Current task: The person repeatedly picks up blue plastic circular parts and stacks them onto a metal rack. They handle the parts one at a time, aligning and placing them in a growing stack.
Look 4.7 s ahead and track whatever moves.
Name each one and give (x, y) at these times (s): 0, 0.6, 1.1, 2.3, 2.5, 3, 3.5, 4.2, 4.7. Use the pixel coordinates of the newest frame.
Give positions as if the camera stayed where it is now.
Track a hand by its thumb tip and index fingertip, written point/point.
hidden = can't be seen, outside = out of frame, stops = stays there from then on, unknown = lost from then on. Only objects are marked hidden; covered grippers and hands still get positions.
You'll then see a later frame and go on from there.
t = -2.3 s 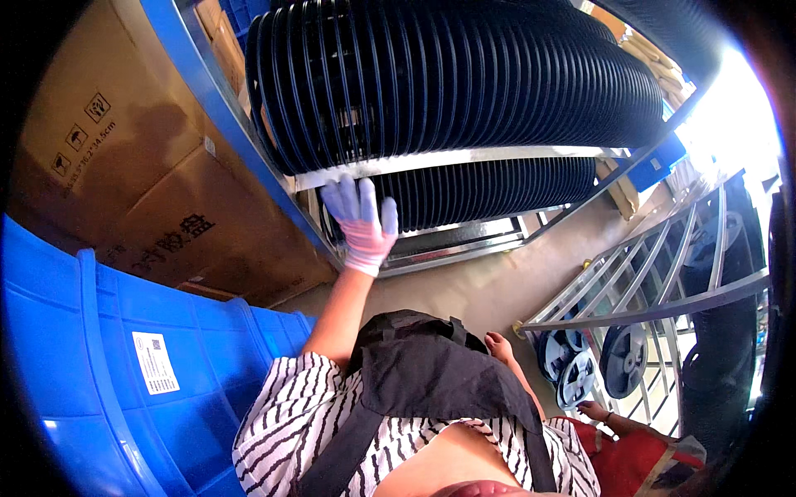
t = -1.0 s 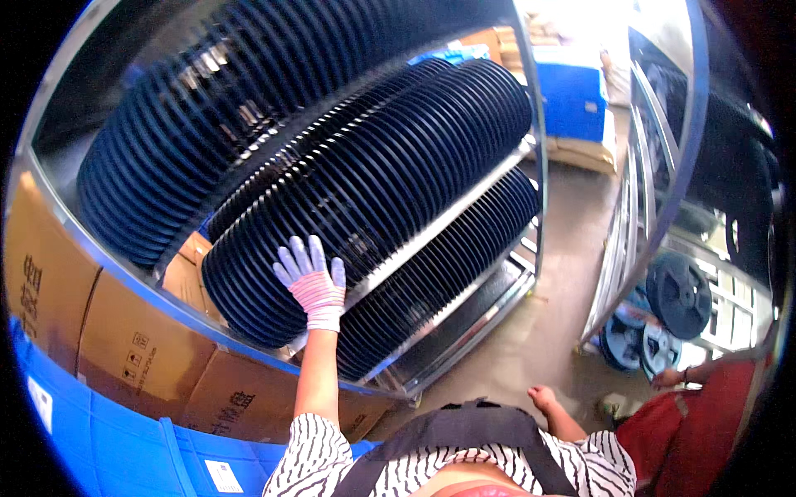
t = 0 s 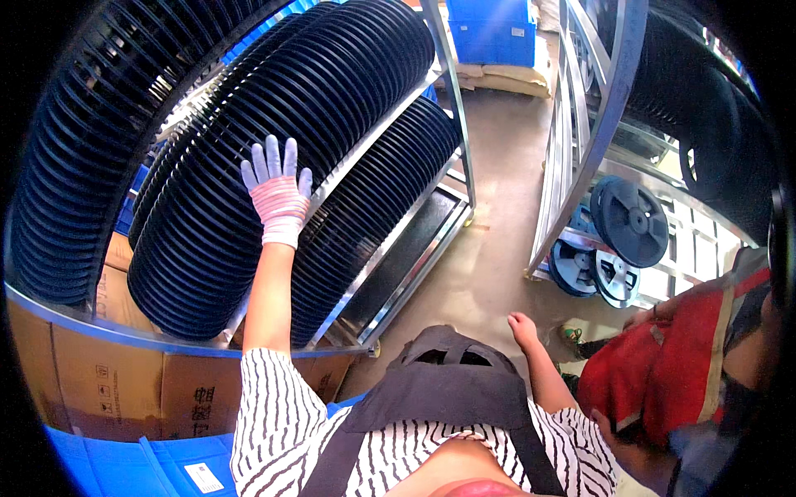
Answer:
dark blue plastic reels: hidden (335, 73) (335, 73) (335, 73) (335, 73) (335, 73) (329, 76) (481, 153) (610, 272)
left hand: (306, 171)/(291, 136) (359, 104)/(350, 72) (359, 107)/(349, 75) (339, 109)/(320, 81) (339, 104)/(321, 77) (343, 102)/(327, 74) (347, 99)/(329, 72) (375, 150)/(352, 132) (526, 241)/(515, 213)
right hand: (506, 315)/(507, 313) (365, 64)/(368, 56) (367, 70)/(369, 60) (345, 76)/(347, 62) (340, 71)/(344, 59) (338, 69)/(343, 60) (337, 70)/(340, 60) (533, 163)/(533, 150) (646, 297)/(650, 289)

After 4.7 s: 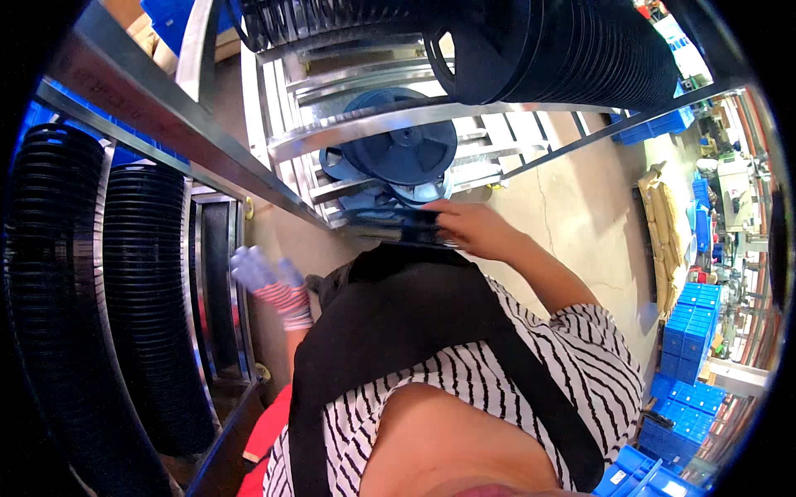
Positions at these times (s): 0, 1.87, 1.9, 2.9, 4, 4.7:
left hand: (284, 257)/(256, 244) (351, 280)/(339, 259) (352, 279)/(341, 259) (345, 277)/(333, 257) (401, 191)/(410, 156) (404, 17)/(427, 11)
right hand: (444, 236)/(445, 225) (445, 167)/(443, 172) (446, 166)/(445, 173) (455, 168)/(444, 172) (587, 107)/(607, 111) (618, 113)/(619, 117)

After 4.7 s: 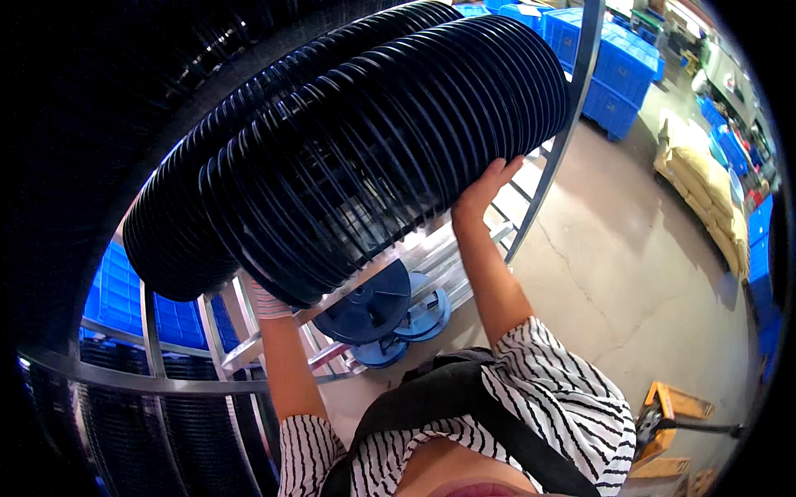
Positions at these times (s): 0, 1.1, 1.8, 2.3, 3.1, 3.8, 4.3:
dark blue plastic reels: (388, 147) (388, 147) (388, 147) (387, 139) (424, 254) (189, 387) (172, 370)
left hand: (244, 248)/(265, 222) (234, 260)/(250, 237) (225, 272)/(241, 248) (228, 284)/(244, 261) (306, 407)/(297, 397) (176, 440)/(161, 439) (153, 419)/(138, 412)
right hand: (499, 162)/(517, 157) (438, 171)/(444, 153) (457, 164)/(463, 152) (434, 148)/(443, 146) (457, 260)/(445, 229) (214, 389)/(204, 380) (198, 350)/(193, 344)

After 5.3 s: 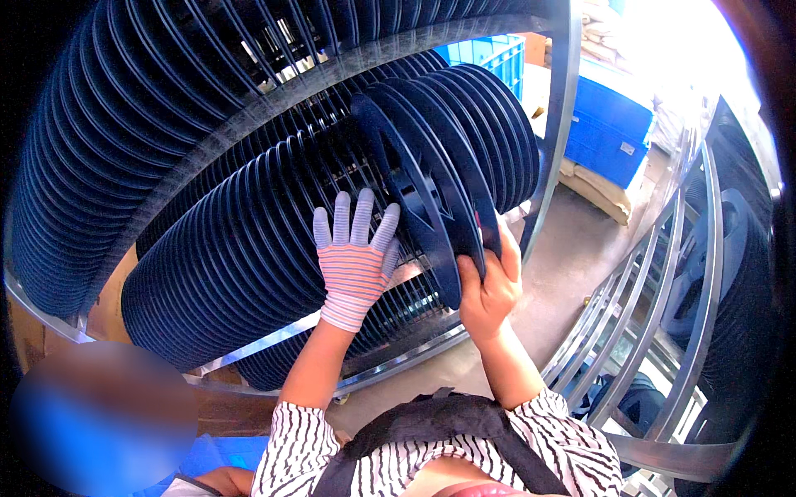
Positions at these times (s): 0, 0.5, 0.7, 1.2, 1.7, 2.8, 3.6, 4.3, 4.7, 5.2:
dark blue plastic reels: (427, 193) (386, 169) (386, 169) (386, 169) (386, 169) (386, 169) (370, 188) (438, 346) (470, 365) (496, 338)
left hand: (392, 244)/(394, 207) (390, 257)/(376, 222) (394, 254)/(374, 218) (397, 272)/(379, 242) (396, 285)/(375, 255) (399, 293)/(384, 260) (404, 300)/(389, 267) (452, 318)/(472, 266) (462, 372)/(482, 342) (474, 363)/(488, 337)
right hand: (463, 254)/(471, 238) (425, 254)/(450, 208) (399, 250)/(416, 203) (399, 250)/(417, 208) (397, 196)/(402, 192) (406, 227)/(418, 226) (396, 214)/(406, 205) (524, 364)/(532, 349) (490, 366)/(496, 362) (503, 357)/(509, 347)

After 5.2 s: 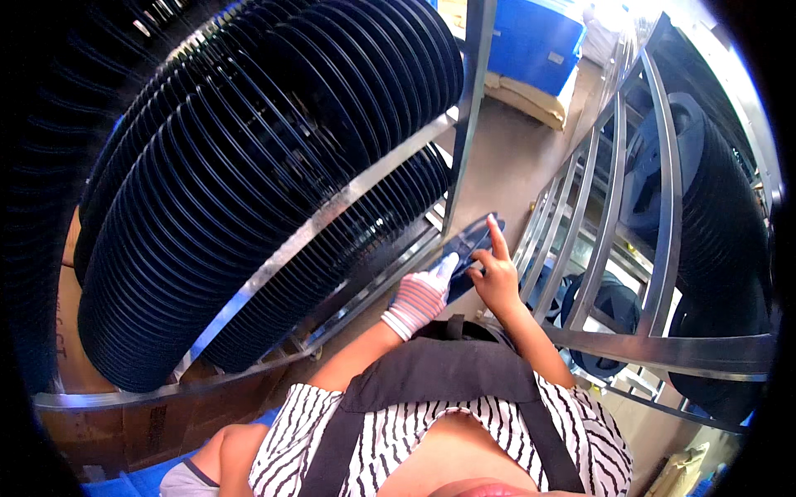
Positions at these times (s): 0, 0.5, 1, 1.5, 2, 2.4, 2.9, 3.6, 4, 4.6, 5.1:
dark blue plastic reels: (466, 255) (462, 265) (444, 290) (505, 238) (450, 216) (447, 130) (435, 109) (312, 95) stops
left hand: (444, 283)/(451, 254) (443, 286)/(439, 263) (445, 323)/(457, 301) (356, 194)/(356, 163) (316, 173)/(304, 141) (320, 175)/(317, 149) (323, 177)/(316, 147) (331, 202)/(306, 170) (328, 186)/(295, 157) (325, 191)/(295, 163) (317, 200)/(288, 173)
right hand: (472, 271)/(476, 260) (485, 256)/(478, 264) (491, 256)/(483, 262) (510, 274)/(511, 263) (572, 307)/(558, 301) (565, 158)/(548, 160) (553, 190)/(524, 183) (346, 155)/(350, 109) (315, 150)/(319, 101) (317, 160)/(316, 115) (310, 88)/(306, 71)

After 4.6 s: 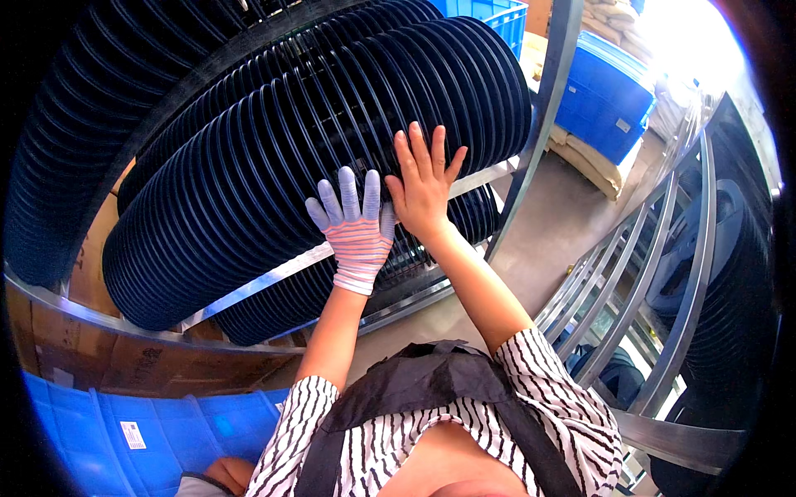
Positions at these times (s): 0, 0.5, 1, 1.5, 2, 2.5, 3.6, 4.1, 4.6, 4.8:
left hand: (389, 205)/(369, 171) (380, 212)/(362, 179) (387, 216)/(379, 190) (385, 211)/(373, 187) (412, 197)/(404, 162) (411, 205)/(401, 169) (398, 197)/(391, 164) (391, 198)/(381, 163) (383, 218)/(377, 198) (389, 215)/(379, 189)
right hand: (390, 174)/(400, 133) (402, 107)/(402, 90) (393, 79)/(390, 67) (409, 117)/(416, 108) (413, 130)/(419, 114) (418, 168)/(417, 148) (498, 129)/(519, 94) (483, 118)/(505, 83) (482, 122)/(502, 97) (470, 125)/(495, 94)

